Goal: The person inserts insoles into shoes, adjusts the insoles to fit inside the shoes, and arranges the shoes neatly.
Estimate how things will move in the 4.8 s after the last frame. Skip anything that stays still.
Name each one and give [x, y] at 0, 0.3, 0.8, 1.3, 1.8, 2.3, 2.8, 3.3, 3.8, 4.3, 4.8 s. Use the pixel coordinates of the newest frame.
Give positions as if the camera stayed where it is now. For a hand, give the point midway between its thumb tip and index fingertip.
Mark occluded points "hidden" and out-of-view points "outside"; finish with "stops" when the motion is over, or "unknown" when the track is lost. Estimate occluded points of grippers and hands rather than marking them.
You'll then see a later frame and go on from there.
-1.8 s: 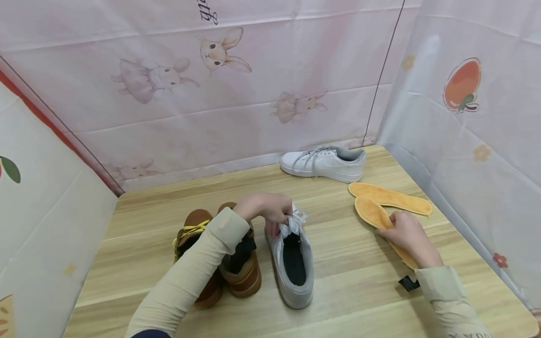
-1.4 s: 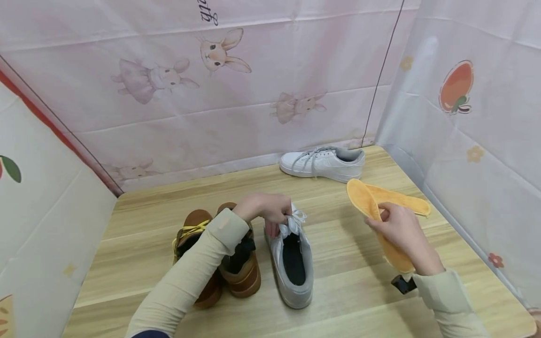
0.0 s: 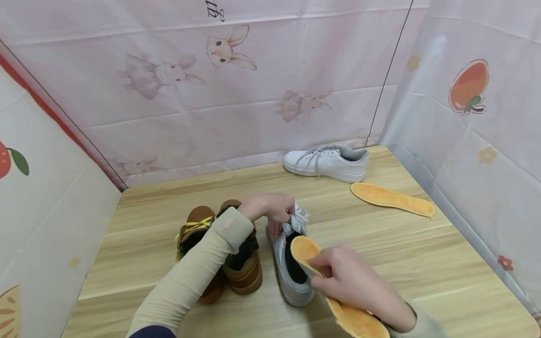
orange insole: [331, 291] [323, 295] [311, 285] [296, 273] [296, 278] [295, 279] [294, 277] [293, 261] [292, 253] [292, 243] [291, 250]
right hand: [312, 278] [311, 282] [300, 272] [287, 252] [289, 253] [290, 251] [289, 257] [286, 295] [291, 277] [287, 260] [290, 271]

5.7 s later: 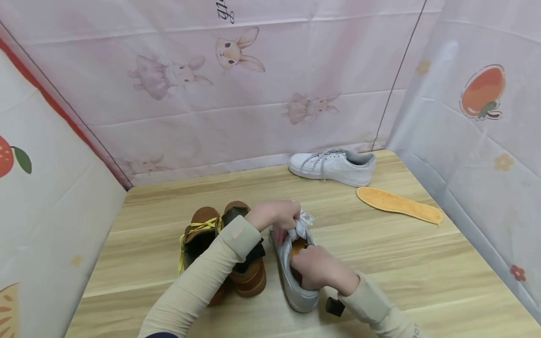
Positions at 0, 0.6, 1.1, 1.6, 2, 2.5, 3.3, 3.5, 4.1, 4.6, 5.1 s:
orange insole: [298, 249] [298, 261] [296, 253] [296, 249] [297, 246] [298, 244] [297, 253] [297, 251] [298, 245] [300, 252] [301, 259]
right hand: [302, 275] [297, 279] [299, 276] [298, 268] [294, 265] [294, 266] [304, 267] [303, 268] [300, 268] [293, 259] [292, 263]

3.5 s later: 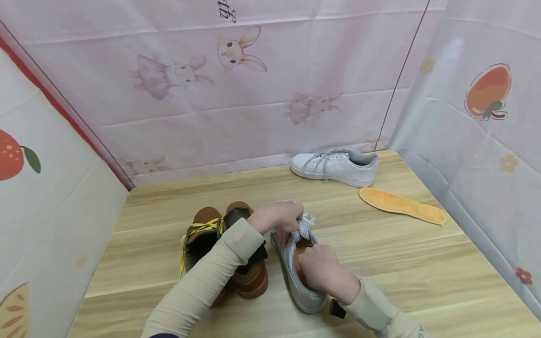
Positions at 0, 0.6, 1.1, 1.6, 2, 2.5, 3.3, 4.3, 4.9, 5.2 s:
orange insole: [300, 253] [301, 247] [303, 254] [304, 262] [305, 268] [308, 267] [306, 266] [290, 245] stops
white sneaker: [295, 257] [292, 257] [291, 257] [293, 258] [300, 259] [299, 254] [298, 252] [285, 234] stops
left hand: [290, 228] [289, 226] [289, 224] [290, 225] [293, 242] [293, 251] [287, 252] [273, 230] [272, 231] [277, 229]
right hand: [306, 270] [303, 270] [296, 261] [295, 265] [310, 256] [317, 260] [313, 260] [297, 239] stops

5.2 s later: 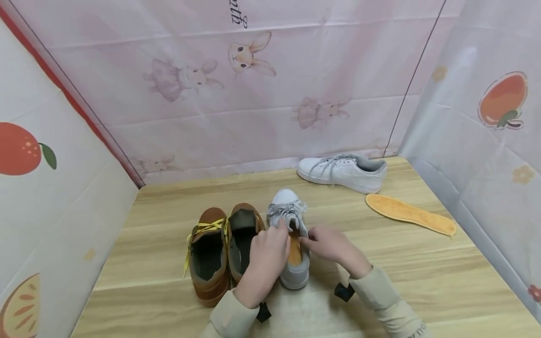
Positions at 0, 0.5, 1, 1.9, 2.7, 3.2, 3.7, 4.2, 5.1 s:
white sneaker: [292, 237] [291, 249] stops
white sneaker: [342, 173] [342, 173] [342, 173] [343, 174] [342, 174] [343, 176] [342, 178] [336, 195] [344, 235]
left hand: [281, 231] [294, 210] [315, 195] [327, 192] [339, 185] [337, 180] [341, 183] [338, 187] [347, 226]
right hand: [302, 244] [328, 216] [355, 196] [366, 178] [357, 178] [354, 179] [355, 184] [347, 199] [341, 242]

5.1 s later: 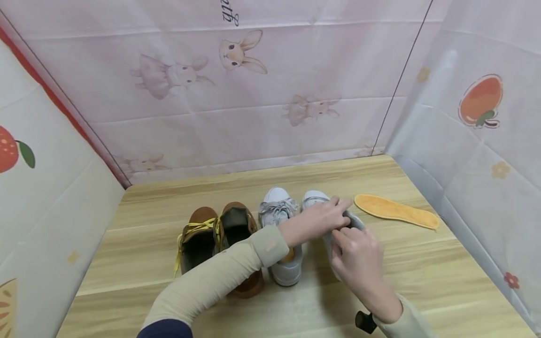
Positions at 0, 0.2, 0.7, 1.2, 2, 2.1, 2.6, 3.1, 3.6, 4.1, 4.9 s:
white sneaker: [336, 231] [334, 233] [331, 235] [331, 236] [332, 245] stops
left hand: [338, 222] [336, 226] [334, 233] [332, 242] [328, 228] [328, 227] [327, 236] [328, 229] [328, 227] [330, 224] [327, 227]
right hand: [333, 238] [329, 240] [321, 248] [320, 263] [335, 240] [339, 235] [334, 237] [332, 235] [333, 235] [334, 230] [337, 226]

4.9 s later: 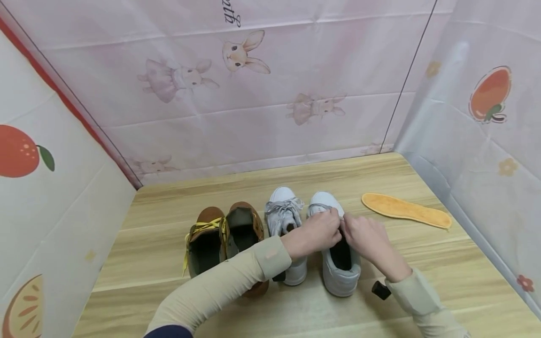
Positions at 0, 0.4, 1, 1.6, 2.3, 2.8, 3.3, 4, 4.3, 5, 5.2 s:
orange insole: [407, 210] [407, 210] [407, 210] [407, 210] [407, 210] [400, 209] [401, 209] [398, 212] [396, 215] [393, 230] [391, 233]
right hand: [342, 225] [341, 223] [336, 221] [337, 224] [361, 219] [392, 213] [396, 216] [391, 220] [390, 224] [386, 232] [383, 235]

